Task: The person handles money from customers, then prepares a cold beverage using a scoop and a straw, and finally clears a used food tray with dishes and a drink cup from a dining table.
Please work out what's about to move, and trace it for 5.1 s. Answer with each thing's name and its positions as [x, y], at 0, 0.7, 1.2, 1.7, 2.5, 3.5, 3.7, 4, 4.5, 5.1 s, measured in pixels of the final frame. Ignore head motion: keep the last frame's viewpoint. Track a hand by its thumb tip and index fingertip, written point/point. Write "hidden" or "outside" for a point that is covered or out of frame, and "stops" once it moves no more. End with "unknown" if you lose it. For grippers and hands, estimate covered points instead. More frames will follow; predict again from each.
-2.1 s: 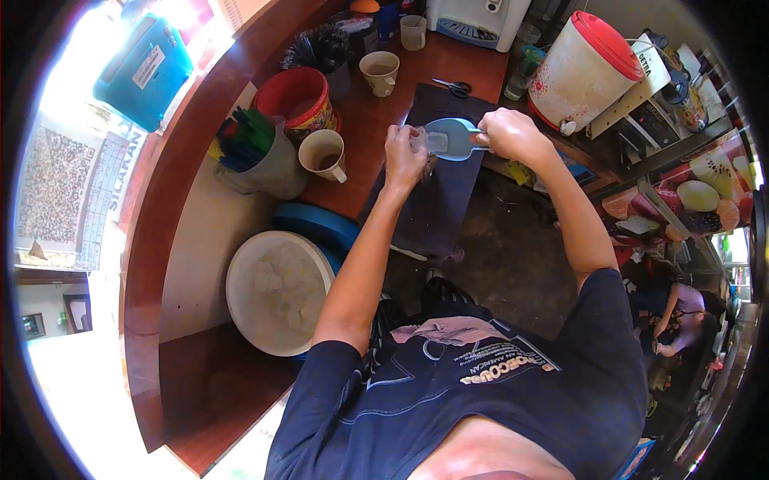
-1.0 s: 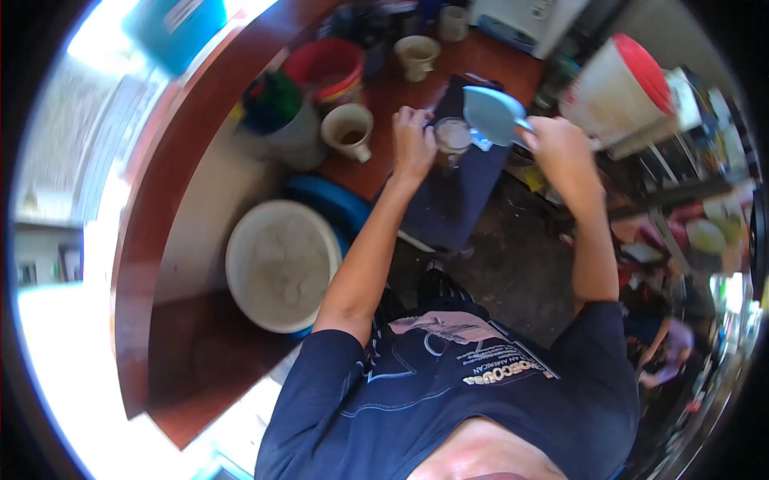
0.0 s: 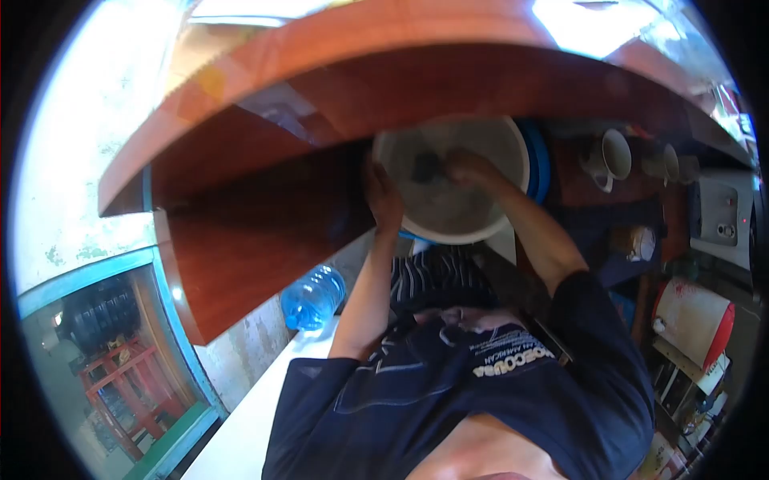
light blue plastic ice scoop: [428, 167] [415, 163] [588, 236] [646, 247] [658, 254] [424, 162] stops
green drinking straw: hidden hidden hidden hidden hidden hidden hidden hidden [703, 309] [677, 265]
left hand: [379, 163]/[370, 150] [385, 166]/[378, 142] [626, 237]/[639, 223] [649, 249]/[663, 240] [647, 246]/[653, 242] [561, 267]/[567, 266] [582, 265]/[588, 264] [597, 267]/[602, 265] [651, 252]/[654, 248] [649, 251]/[653, 240]
right hand: [452, 176]/[450, 176] [449, 179]/[448, 189] [631, 294]/[621, 301] [673, 296]/[666, 313] [684, 301]/[684, 303] [660, 105]/[669, 99] [674, 101]/[679, 101] [668, 111]/[669, 106] [717, 317]/[715, 311] [685, 262]/[683, 258]

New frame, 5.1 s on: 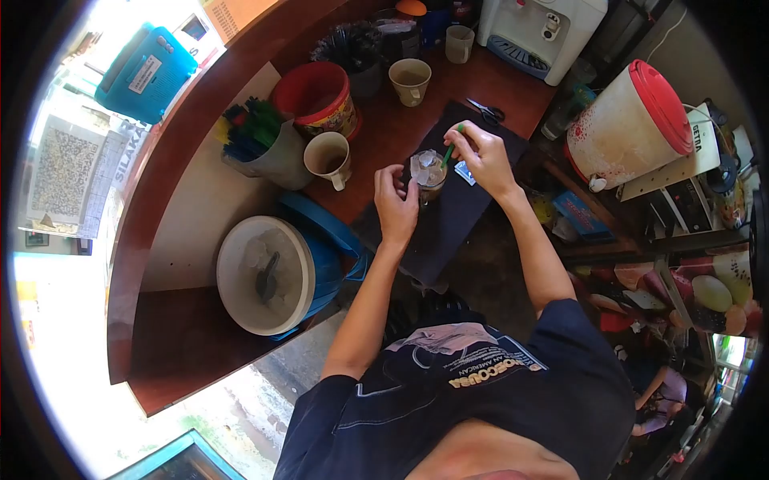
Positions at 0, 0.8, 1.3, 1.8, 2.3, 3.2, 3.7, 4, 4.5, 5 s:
glass mug of iced coffee: [428, 173] [421, 186] [308, 344] [229, 431] [180, 395] [99, 264] [95, 231] [90, 237] [72, 261] [69, 288]
green drinking straw: [451, 149] [448, 163] [316, 331] [214, 421] [168, 383] [96, 255] [92, 224] [87, 232] [69, 257] [66, 286]
left hand: [414, 178]/[404, 168] [418, 211]/[421, 220] [308, 374]/[318, 379] [236, 448]/[242, 445] [181, 408]/[187, 407] [97, 271]/[99, 275] [92, 235]/[94, 236] [88, 239]/[90, 238] [71, 261]/[72, 260] [68, 289]/[69, 288]
right hand: [454, 133]/[453, 134] [467, 162]/[447, 153] [344, 313]/[332, 319] [241, 423]/[242, 428] [184, 367]/[184, 370] [132, 241]/[133, 243] [141, 186]/[142, 188] [101, 193]/[102, 194] [87, 231]/[88, 234] [72, 278]/[71, 282]

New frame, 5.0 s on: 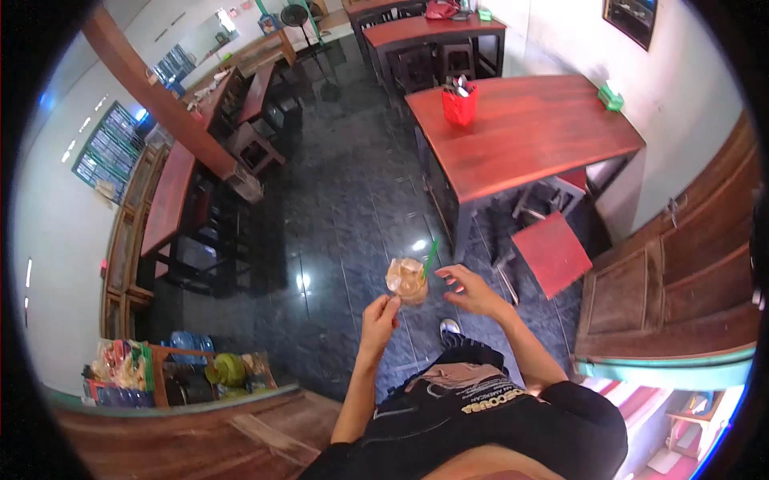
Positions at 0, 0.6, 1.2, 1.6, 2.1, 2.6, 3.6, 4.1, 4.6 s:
glass mug of iced coffee: [407, 280] [351, 113] [376, 38] [397, 17] [422, 14] [433, 17] [432, 18] [432, 18] hidden
green drinking straw: [429, 258] [367, 103] [386, 34] [405, 12] [429, 11] [438, 15] hidden hidden hidden
left hand: [396, 295]/[394, 312] [342, 117]/[339, 127] [349, 51]/[351, 54] [342, 81]/[342, 84] [355, 73]/[357, 75] [361, 67]/[363, 68] [328, 81]/[330, 82] [298, 89]/[300, 90] [266, 86]/[267, 87]
right hand: [448, 296]/[440, 273] [350, 124]/[351, 108] [371, 42]/[377, 35] [391, 19]/[399, 15] [416, 15]/[425, 13] [427, 18]/[435, 17] [429, 31]/[436, 31] [361, 57]/[364, 57] [285, 49]/[285, 50]

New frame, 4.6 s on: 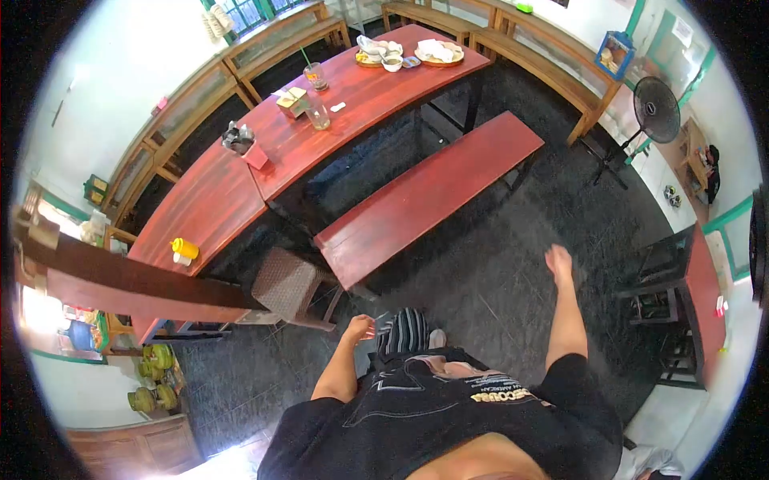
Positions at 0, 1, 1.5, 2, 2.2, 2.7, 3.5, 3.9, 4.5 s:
paper-lined wicker plate with food scraps: [439, 53] [438, 50] [444, 63] [394, 81] [371, 88] [362, 90] stops
crumpled white napkins: [436, 49] [435, 50] [445, 66] [393, 85] [370, 90] [360, 71] [363, 85] [363, 81] [360, 77]
small white bowl, nearly empty: [392, 49] [392, 49] [392, 49] [392, 49] [392, 49] [392, 49] [374, 49] [366, 63] [367, 78]
metal spoon: hidden [371, 53] [371, 53] [371, 53] [371, 53] [371, 53] [370, 52] [362, 72] [359, 84]
left hand: [372, 320]/[374, 321] [391, 150]/[395, 152] [388, 131]/[392, 132] [363, 116]/[365, 117] [357, 113]/[361, 116] [357, 84]/[345, 81] [356, 101]/[356, 95] [361, 96]/[355, 91] [359, 84]/[356, 86]
right hand: [550, 251]/[549, 250] [455, 60]/[455, 68] [469, 75]/[471, 82] [424, 87]/[427, 95] [400, 89]/[405, 96] [400, 63]/[406, 68] [381, 46]/[384, 47] [373, 60]/[375, 61] [399, 58]/[403, 57]

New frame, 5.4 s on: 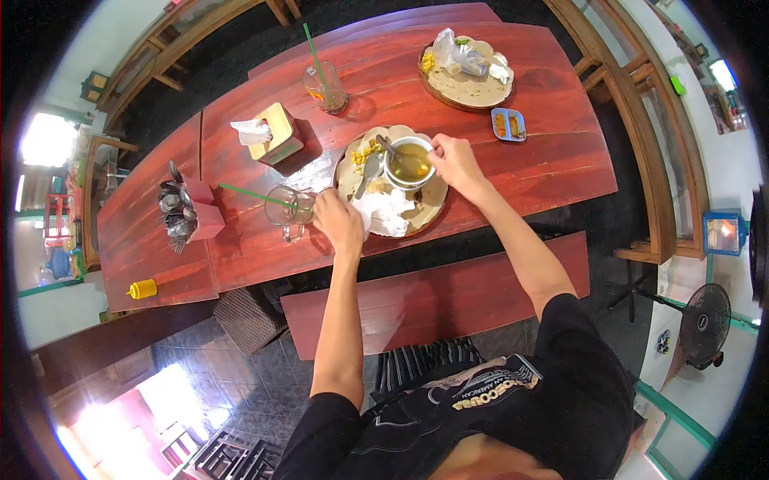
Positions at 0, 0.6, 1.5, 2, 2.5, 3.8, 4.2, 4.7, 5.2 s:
paper-lined wicker plate with food scraps: [390, 182] [392, 183] [392, 180] [395, 182] [391, 207] [434, 181] [446, 159] [483, 153] [478, 156]
paper-lined wicker plate with plastic wrapper: [466, 74] [466, 74] [466, 74] [469, 76] [487, 146] [527, 155] [527, 155] [527, 155] [501, 153]
crumpled white napkins: [382, 214] [382, 214] [381, 208] [387, 212] [388, 247] [448, 216] [476, 192] [500, 183] [490, 185]
small white bowl of soup with spoon: [410, 162] [408, 166] [410, 168] [413, 167] [406, 194] [453, 159] [469, 134] [504, 136] [501, 139]
metal spoon: [368, 173] [368, 173] [369, 171] [372, 173] [364, 205] [410, 171] [430, 148] [465, 146] [461, 149]
blue divided sauce dish with sambal: [508, 125] [507, 125] [421, 213] [429, 213] [429, 240] [474, 205] [486, 182] hidden hidden
blue divided sauce dish: [475, 64] [475, 64] [475, 64] [474, 64] [492, 134] [517, 123] [529, 179] [533, 177] [529, 183]
left hand: [343, 197]/[336, 192] [349, 223]/[345, 224] [352, 212]/[342, 216] [358, 218]/[356, 208] [356, 259]/[350, 241] [404, 229]/[396, 214] [429, 209]/[420, 192] [462, 194]/[451, 180] [457, 196]/[446, 187]
right hand: [431, 152]/[434, 150] [523, 131]/[524, 133] [493, 117]/[496, 129] [494, 102]/[496, 116] [520, 172]/[532, 174] [531, 132]/[534, 139] [536, 187]/[538, 197] [558, 163]/[552, 165] [531, 135]/[525, 124]

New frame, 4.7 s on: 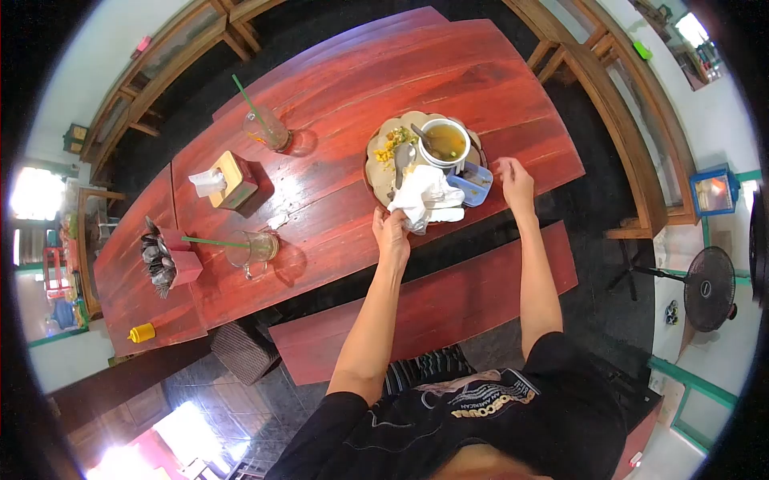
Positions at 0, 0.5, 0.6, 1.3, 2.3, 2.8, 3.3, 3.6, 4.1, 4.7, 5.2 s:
paper-lined wicker plate with food scraps: [423, 166] [422, 168] [419, 171] [354, 242] [311, 301] [303, 326] [278, 346] [266, 359] [265, 376] [287, 414] [299, 413]
paper-lined wicker plate with plastic wrapper: [440, 161] [425, 166] [420, 169] [337, 258] [283, 330] [274, 350] [253, 358] [243, 368] [245, 390] [272, 437] [286, 439]
crumpled white napkins: [427, 198] [429, 199] [427, 202] [373, 278] [327, 336] [319, 364] [300, 382] [287, 392] [291, 407] [321, 436] [331, 424]
small white bowl of soup with spoon: [443, 143] [444, 146] [442, 148] [369, 223] [319, 286] [313, 318] [286, 342] [268, 355] [261, 373] [283, 410] [291, 404]
metal spoon: [401, 162] [402, 165] [401, 167] [337, 253] [296, 312] [287, 339] hidden hidden hidden hidden hidden
blue divided sauce dish: [470, 182] [471, 188] [469, 188] [404, 257] [346, 323] [332, 352] [302, 363] [285, 371] [285, 386] [308, 420] [313, 410]
small white tissue scrap: hidden hidden hidden [274, 225] [299, 255] [323, 299] [286, 316] [268, 329] [261, 347] [275, 388] [281, 387]
printed glass mug with green straw: [268, 130] [268, 130] [268, 130] [268, 130] [268, 130] [268, 130] [266, 130] [284, 171] [281, 255] [284, 235] [340, 180]
clear glass mug with green straw: [252, 250] [252, 250] [252, 250] [252, 250] [252, 250] [252, 250] [252, 250] [252, 250] [252, 250] [253, 249] [316, 189]
left hand: [405, 212]/[392, 200] [404, 213]/[394, 205] [402, 214]/[393, 204] [350, 289]/[342, 285] [302, 339]/[308, 321] [297, 363]/[304, 346] [278, 387]/[283, 371] [269, 396]/[271, 384] [272, 416]/[271, 402] [307, 449]/[301, 437] [326, 442]/[319, 428]
right hand: [504, 160]/[501, 163] [473, 136]/[467, 125] [470, 140]/[465, 129] [399, 201]/[392, 184] [308, 256]/[308, 249] [270, 197]/[264, 186] [245, 140]/[256, 105] [277, 187]/[263, 153] [286, 275]/[251, 257] [253, 279]/[260, 267] [309, 196]/[310, 201]

